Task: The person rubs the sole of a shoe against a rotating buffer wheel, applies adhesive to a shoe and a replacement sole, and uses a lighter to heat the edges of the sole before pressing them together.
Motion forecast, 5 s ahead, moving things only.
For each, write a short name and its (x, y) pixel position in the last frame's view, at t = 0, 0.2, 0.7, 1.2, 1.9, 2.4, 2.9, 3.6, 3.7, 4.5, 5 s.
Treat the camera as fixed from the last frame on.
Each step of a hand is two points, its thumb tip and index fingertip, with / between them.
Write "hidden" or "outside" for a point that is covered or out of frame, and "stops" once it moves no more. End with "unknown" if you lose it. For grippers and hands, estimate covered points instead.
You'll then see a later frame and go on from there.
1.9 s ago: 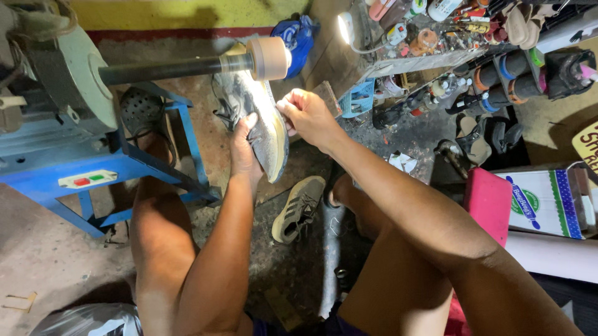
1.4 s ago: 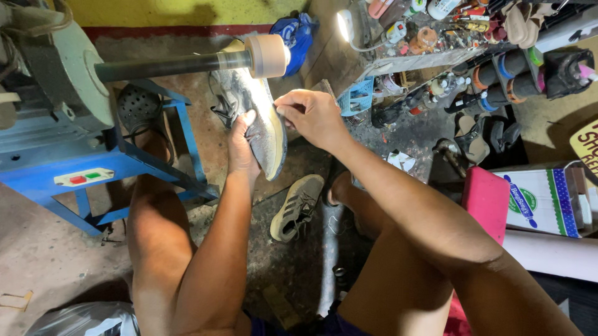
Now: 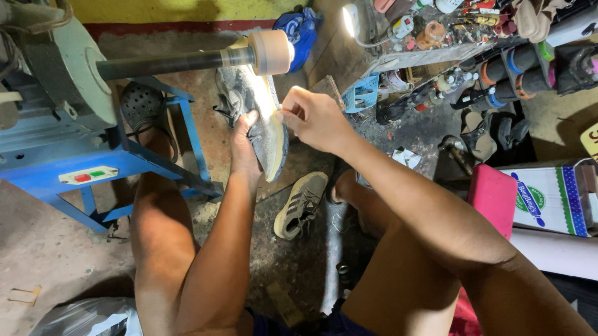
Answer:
grey sneaker with cream midsole and dark sole: (257, 110) (256, 109) (255, 104) (248, 91) (246, 89) (246, 90) (249, 94) (249, 104) (252, 111) (252, 105) (252, 105)
left hand: (250, 113)/(262, 107) (249, 114)/(261, 107) (245, 105)/(258, 97) (236, 94)/(249, 85) (234, 92)/(244, 80) (234, 93)/(248, 82) (236, 99)/(244, 90) (238, 107)/(249, 95) (219, 110)/(237, 95) (232, 81)/(220, 69) (233, 80)/(217, 67)
right hand: (281, 114)/(291, 112) (275, 111)/(283, 108) (274, 111)/(272, 106) (262, 99)/(260, 85) (258, 92)/(257, 82) (259, 94)/(254, 85) (264, 102)/(262, 86) (266, 113)/(260, 95) (268, 115)/(262, 102) (265, 101)/(261, 95) (267, 103)/(261, 94)

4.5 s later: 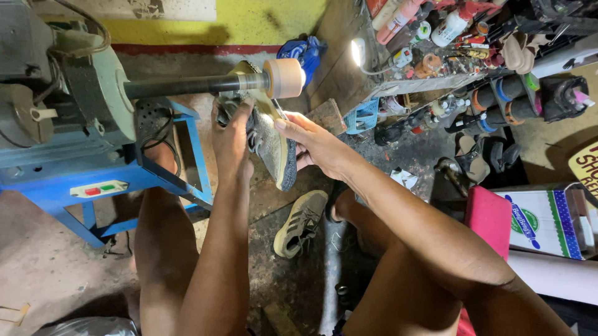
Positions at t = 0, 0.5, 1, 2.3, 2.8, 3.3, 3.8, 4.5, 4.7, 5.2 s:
grey sneaker with cream midsole and dark sole: (264, 125) (265, 125) (268, 130) (269, 130) (268, 130) (271, 138) (270, 157) (276, 168) (275, 168) (270, 146)
left hand: (247, 102)/(235, 91) (249, 102)/(233, 89) (251, 109)/(238, 99) (247, 111)/(228, 103) (247, 109)/(232, 95) (251, 118)/(228, 105) (253, 144)/(248, 131) (263, 153)/(243, 125) (261, 153)/(241, 125) (249, 122)/(241, 111)
right hand: (279, 122)/(272, 116) (280, 124)/(273, 115) (281, 132)/(276, 120) (287, 125)/(273, 122) (287, 125)/(274, 120) (287, 137)/(277, 128) (296, 128)/(287, 134) (287, 135)/(290, 139) (291, 133)/(290, 138) (279, 127)/(267, 114)

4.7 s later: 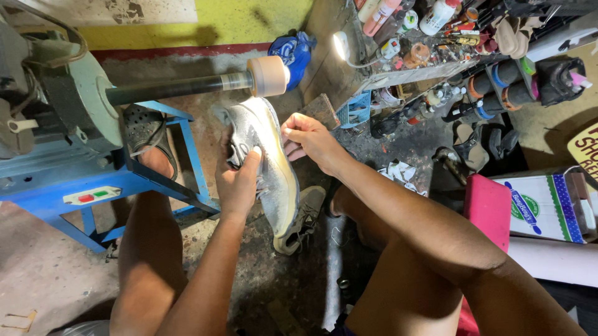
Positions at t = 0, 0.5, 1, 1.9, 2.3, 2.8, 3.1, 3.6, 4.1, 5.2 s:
grey sneaker with cream midsole and dark sole: (270, 165) (264, 144) (256, 127) (266, 141) (269, 153) (269, 162) (268, 151) (267, 146) (271, 156) (263, 156)
left hand: (254, 151)/(234, 123) (241, 121)/(233, 110) (231, 106)/(223, 91) (241, 119)/(219, 109) (239, 127)/(226, 117) (239, 120)/(229, 111) (234, 105)/(230, 106) (230, 94)/(228, 98) (238, 109)/(230, 102) (258, 135)/(240, 101)
right hand: (285, 130)/(284, 135) (271, 124)/(260, 112) (263, 104)/(254, 107) (277, 123)/(270, 112) (279, 148)/(266, 120) (272, 128)/(264, 133) (264, 111)/(258, 118) (265, 103)/(259, 112) (270, 122)/(266, 129) (285, 128)/(273, 118)

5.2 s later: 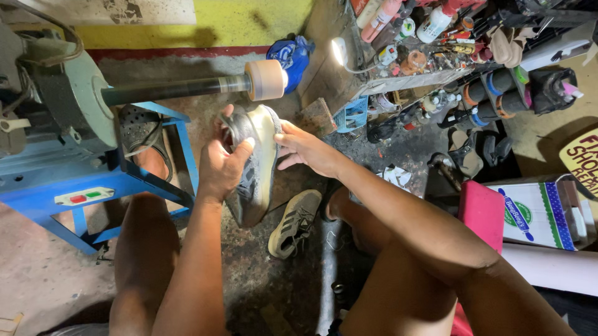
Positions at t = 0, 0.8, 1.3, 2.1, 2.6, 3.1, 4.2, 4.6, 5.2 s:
grey sneaker with cream midsole and dark sole: (254, 162) (247, 157) (245, 160) (247, 159) (247, 152) (242, 147) (246, 154) (244, 150) (245, 127)
left hand: (249, 142)/(231, 107) (226, 108)/(212, 85) (229, 116)/(208, 86) (242, 136)/(231, 103) (242, 124)/(221, 111) (235, 110)/(224, 104) (233, 100)/(223, 103) (234, 111)/(221, 102) (235, 120)/(225, 125)
right hand: (276, 134)/(265, 124) (249, 116)/(250, 125) (252, 126)/(245, 119) (268, 128)/(257, 114) (263, 134)/(257, 109) (256, 120)/(250, 106) (255, 111)/(251, 113) (259, 124)/(251, 102) (261, 135)/(255, 107)

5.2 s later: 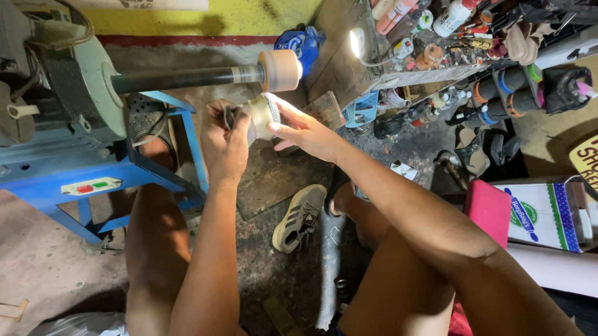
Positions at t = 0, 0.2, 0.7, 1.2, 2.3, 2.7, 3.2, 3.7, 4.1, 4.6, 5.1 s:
grey sneaker with cream midsole and dark sole: (256, 119) (252, 122) (251, 118) (251, 115) (256, 118) (255, 125) (254, 120) (262, 108) (255, 106) (251, 101) (254, 104)
left hand: (246, 111)/(236, 116) (239, 103)/(231, 103) (239, 89)/(232, 82) (239, 96)/(234, 90) (245, 103)/(235, 98) (236, 88)/(231, 85) (239, 96)/(235, 92) (256, 113)/(251, 106) (249, 101)/(237, 82) (242, 92)/(229, 72) (250, 109)/(234, 78)
right hand: (272, 127)/(266, 98) (266, 118)/(259, 97) (264, 104)/(258, 93) (267, 112)/(265, 86) (272, 119)/(265, 97) (265, 102)/(259, 102) (269, 111)/(266, 93) (274, 121)/(267, 109) (267, 115)/(261, 104) (259, 102)/(258, 92) (267, 119)/(265, 100)

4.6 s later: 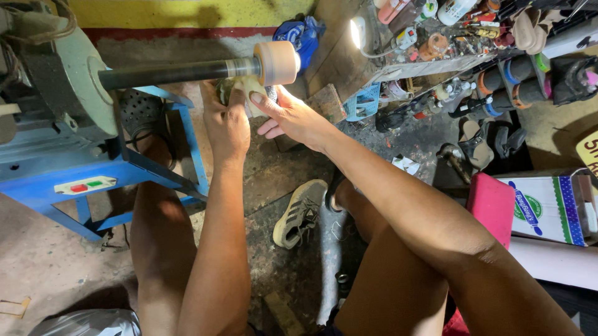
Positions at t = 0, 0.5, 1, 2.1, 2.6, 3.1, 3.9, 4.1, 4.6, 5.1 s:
grey sneaker with cream midsole and dark sole: (248, 95) (251, 99) (245, 91) (246, 95) (244, 92) (252, 117) (256, 135) (255, 161) (279, 236) (283, 229)
left hand: (238, 87)/(225, 66) (247, 105)/(229, 72) (252, 102)/(224, 69) (253, 105)/(227, 72) (250, 102)/(226, 67) (261, 142)/(235, 102) (244, 153)/(232, 117) (241, 165)/(235, 130) (237, 202)/(253, 182) (253, 231)/(248, 206)
right hand: (256, 97)/(256, 86) (265, 114)/(263, 95) (267, 110)/(258, 103) (267, 109)/(260, 101) (265, 105)/(261, 89) (282, 117)/(264, 116) (279, 174)/(270, 136) (288, 198)/(280, 156) (288, 263)/(276, 209) (282, 240)/(289, 191)

